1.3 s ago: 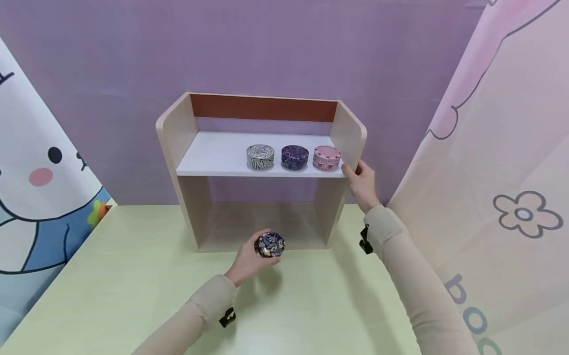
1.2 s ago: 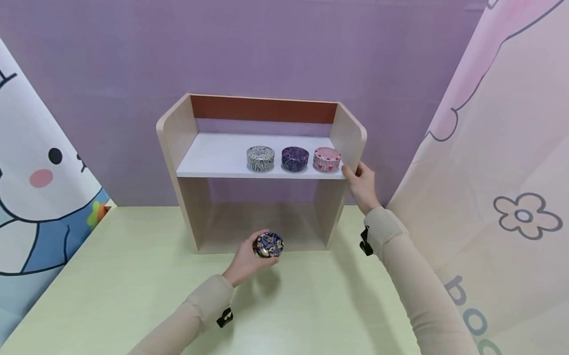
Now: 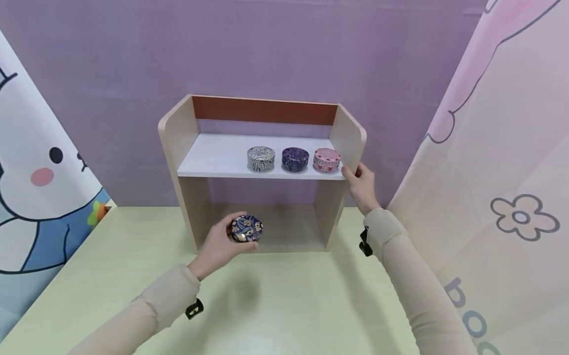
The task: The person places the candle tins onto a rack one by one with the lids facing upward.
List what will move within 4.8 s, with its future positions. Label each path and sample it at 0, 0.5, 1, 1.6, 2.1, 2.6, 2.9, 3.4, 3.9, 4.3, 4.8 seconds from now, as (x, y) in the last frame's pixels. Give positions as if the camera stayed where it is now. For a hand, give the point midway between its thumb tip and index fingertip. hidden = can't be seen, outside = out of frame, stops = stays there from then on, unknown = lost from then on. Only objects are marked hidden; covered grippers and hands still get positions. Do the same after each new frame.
dark blue floral candle tin: (246, 229) (238, 219) (236, 205) (225, 181) (219, 165) (217, 149) (217, 148) (216, 151) stops
left hand: (251, 229) (243, 219) (241, 205) (229, 178) (222, 161) (221, 145) (220, 145) (218, 146) stops

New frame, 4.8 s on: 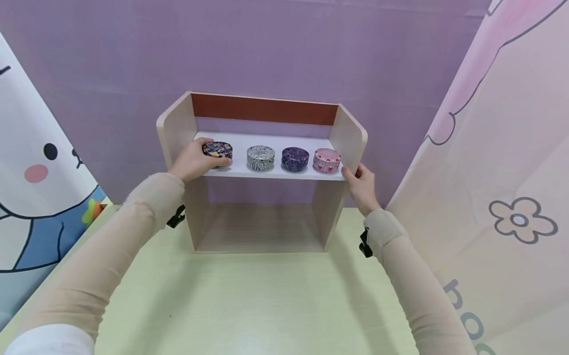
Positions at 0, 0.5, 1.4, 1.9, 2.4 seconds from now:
left hand: (219, 148) (219, 149) (219, 146) (215, 137) (214, 162)

